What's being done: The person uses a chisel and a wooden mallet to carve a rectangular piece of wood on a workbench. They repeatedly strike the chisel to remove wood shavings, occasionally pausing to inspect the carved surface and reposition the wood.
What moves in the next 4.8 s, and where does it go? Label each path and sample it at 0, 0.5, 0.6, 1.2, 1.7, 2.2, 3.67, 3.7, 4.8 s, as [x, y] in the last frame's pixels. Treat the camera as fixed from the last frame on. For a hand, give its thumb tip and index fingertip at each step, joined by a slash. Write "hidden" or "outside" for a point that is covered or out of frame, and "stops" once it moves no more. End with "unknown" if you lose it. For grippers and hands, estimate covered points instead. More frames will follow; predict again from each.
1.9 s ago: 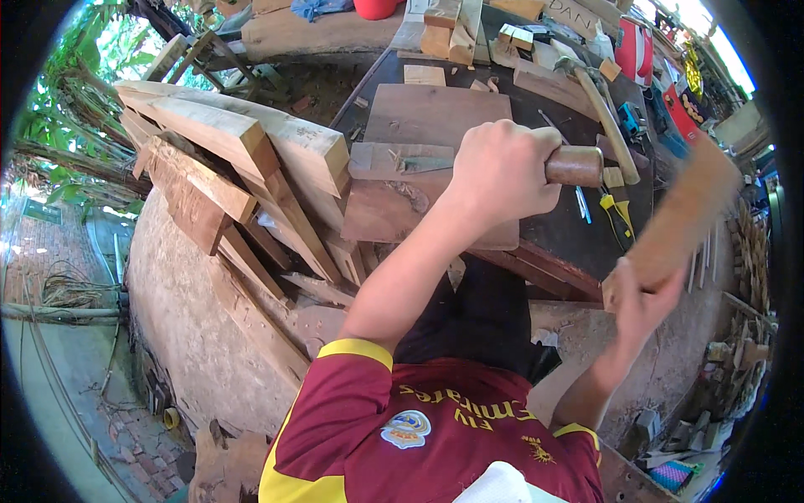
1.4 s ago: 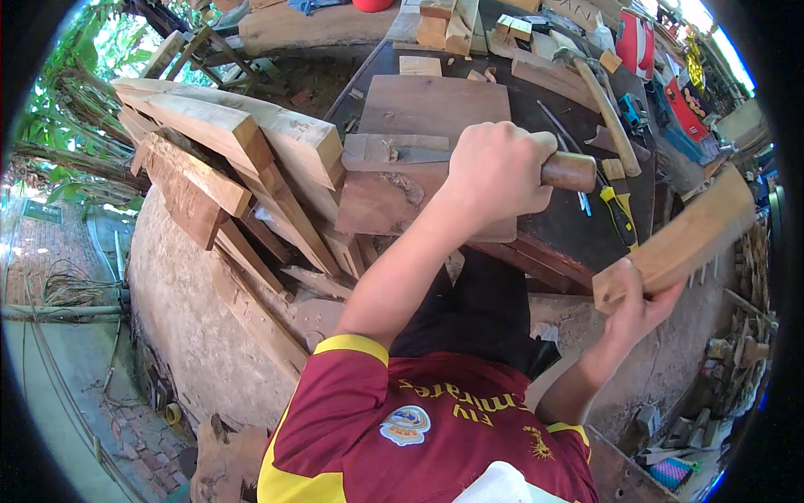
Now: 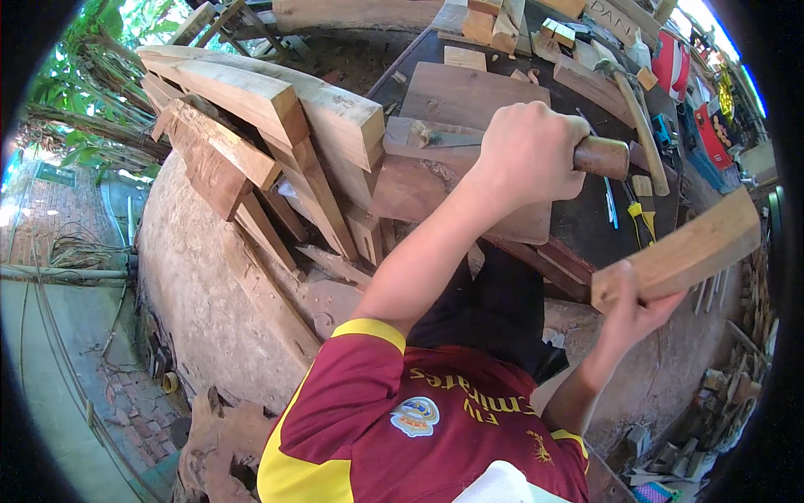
chisel with wooden handle: [590, 155] [587, 150] [587, 154] [583, 146] [580, 149] [575, 203] [322, 113] [337, 119] [416, 136]
long wooden block mallet: [682, 257] [630, 202] [659, 212] [635, 194] [664, 219] [639, 230] [614, 258] [613, 259] [604, 272]
left hand: [568, 163]/[569, 148] [566, 157]/[567, 141] [566, 161]/[566, 144] [560, 157]/[557, 140] [559, 160]/[562, 141] [551, 207]/[559, 187] [360, 112]/[337, 127] [369, 123]/[351, 133] [396, 148]/[419, 110]
right hand: [618, 269]/[666, 257] [609, 264]/[657, 236] [625, 264]/[672, 243] [616, 252]/[660, 223] [614, 247]/[660, 229] [589, 264]/[637, 245] [562, 287]/[611, 273] [561, 287]/[611, 273] [557, 306]/[599, 287]

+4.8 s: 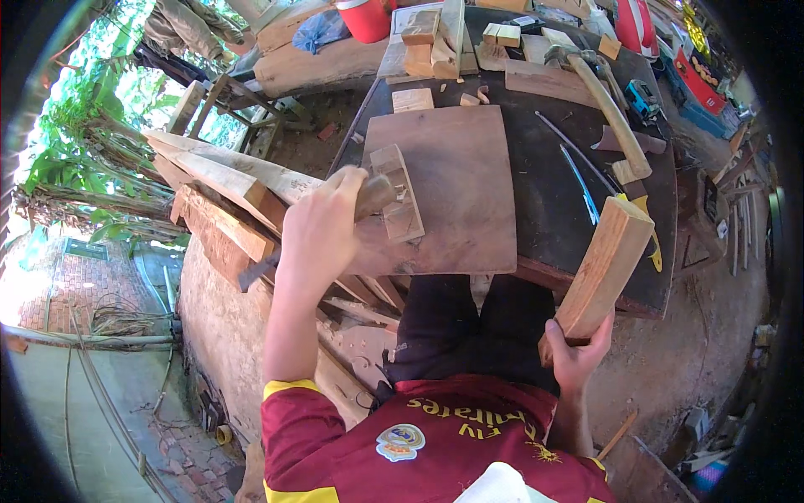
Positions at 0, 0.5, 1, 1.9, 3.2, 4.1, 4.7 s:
chisel with wooden handle: [368, 199] [402, 180] [387, 151] [374, 183] [273, 161] [271, 141] hidden
long wooden block mallet: [601, 277] [600, 286] [600, 285] [593, 283] [592, 289] stops
small rectangular carved wood piece: [398, 195] [405, 201] [410, 193] [405, 212] [390, 209] stops
left hand: [354, 214]/[364, 174] [405, 207]/[399, 173] [411, 178]/[381, 158] [402, 202]/[359, 211] [322, 137]/[318, 163] [314, 111]/[308, 139] unknown

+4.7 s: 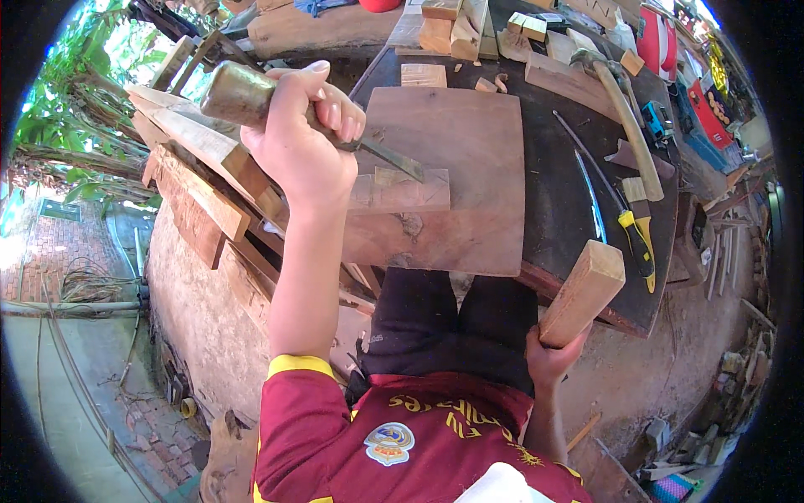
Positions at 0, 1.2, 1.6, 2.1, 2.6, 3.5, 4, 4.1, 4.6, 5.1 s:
chisel with wooden handle: hidden [392, 26] [279, 66] [262, 91] [259, 96] [418, 35] [457, 35] [458, 41] [472, 57] [566, 68]
long wooden block mallet: [579, 299] [563, 291] [562, 290] [559, 291] [558, 290] hidden hidden hidden [682, 130] [736, 126]

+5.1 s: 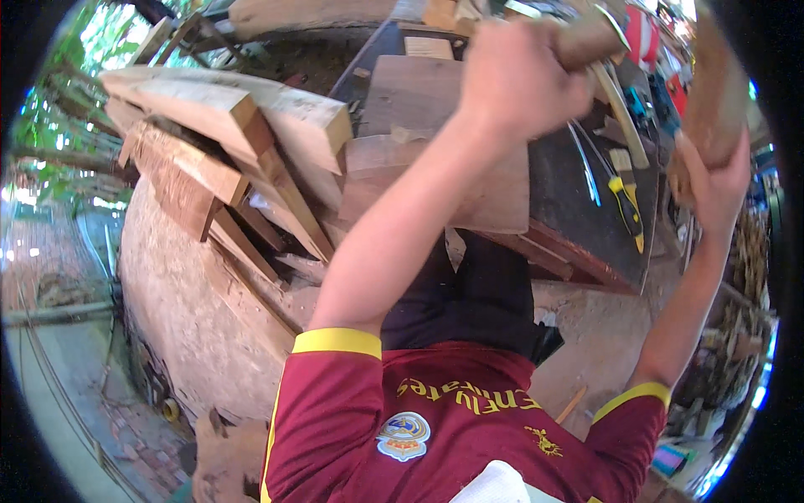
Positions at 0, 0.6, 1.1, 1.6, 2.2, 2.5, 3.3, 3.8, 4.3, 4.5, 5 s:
chisel with wooden handle: [575, 44] [606, 186] [635, 333] [632, 312] [651, 157] [646, 116] [636, 93] [625, 84] [629, 77] [629, 74] [638, 88]
long wooden block mallet: [712, 101] [549, 110] [500, 96] [500, 96] [500, 96] [500, 96] [500, 96] [507, 97] [720, 131] [762, 213] [744, 188]
left hand: [570, 69]/[550, 60] [575, 191]/[573, 164] [612, 299]/[599, 279] [606, 281]/[592, 262] [609, 174]/[602, 142] [612, 147]/[594, 117] [608, 128]/[593, 103] [595, 119]/[576, 100] [601, 112]/[581, 89] [604, 113]/[582, 91] [610, 124]/[593, 103]
right hand: [687, 129]/[721, 101] [574, 197]/[586, 178] [459, 173]/[461, 115] [451, 179]/[458, 136] [444, 181]/[459, 135] [452, 181]/[461, 133] [461, 188]/[444, 158] [551, 179]/[573, 155] [680, 167]/[709, 155] unknown

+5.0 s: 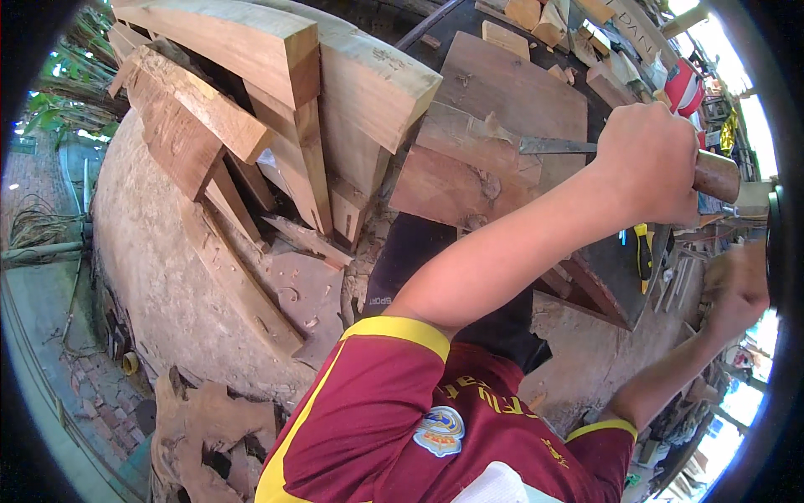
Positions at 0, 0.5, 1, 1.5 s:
chisel with wooden handle: [708, 174] [688, 165] [707, 171] [708, 149]
long wooden block mallet: [746, 270] [729, 263] [724, 292] [722, 295]
left hand: [675, 191]/[666, 166] [658, 179]/[646, 154] [676, 188]/[666, 161] [679, 168]/[667, 140]
right hand: [749, 255]/[766, 263] [719, 246]/[747, 250] [703, 282]/[736, 285] [696, 288]/[731, 290]

